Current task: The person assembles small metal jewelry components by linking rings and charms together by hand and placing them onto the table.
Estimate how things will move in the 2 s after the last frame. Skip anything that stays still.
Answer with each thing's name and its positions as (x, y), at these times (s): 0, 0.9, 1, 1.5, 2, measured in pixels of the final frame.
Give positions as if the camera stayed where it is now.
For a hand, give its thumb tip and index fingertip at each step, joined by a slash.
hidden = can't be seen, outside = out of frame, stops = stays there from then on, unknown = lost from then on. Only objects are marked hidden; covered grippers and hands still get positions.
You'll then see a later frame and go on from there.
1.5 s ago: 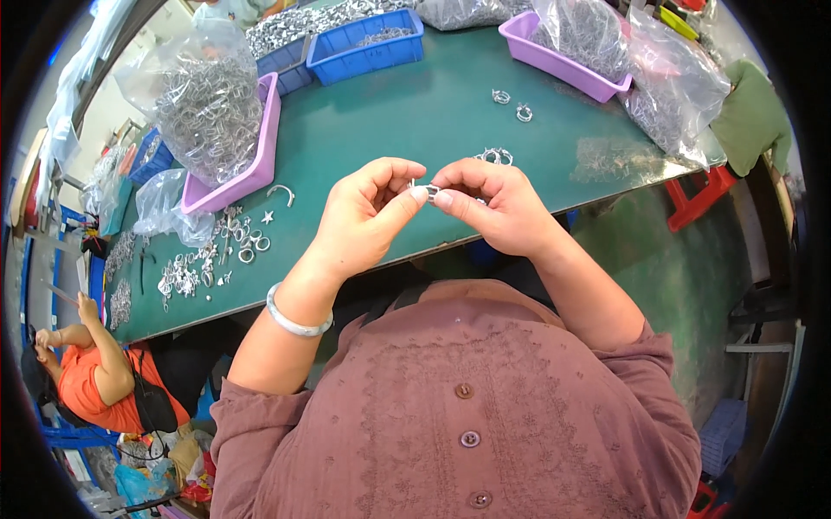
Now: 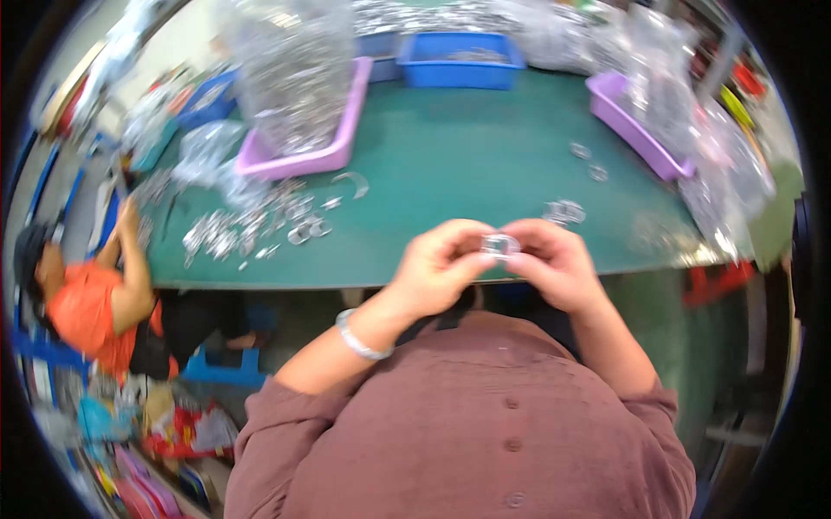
small silver linked ring assembly: (500, 245) (533, 172) (530, 175) (509, 196) (509, 196)
left hand: (491, 256)/(495, 233) (277, 244)/(251, 228) (281, 227)/(247, 215) (273, 230)/(239, 214) (330, 319)/(292, 325)
right hand: (509, 256)/(503, 234) (532, 165)/(528, 161) (531, 168)/(527, 163) (528, 317)/(516, 318) (477, 339)/(466, 302)

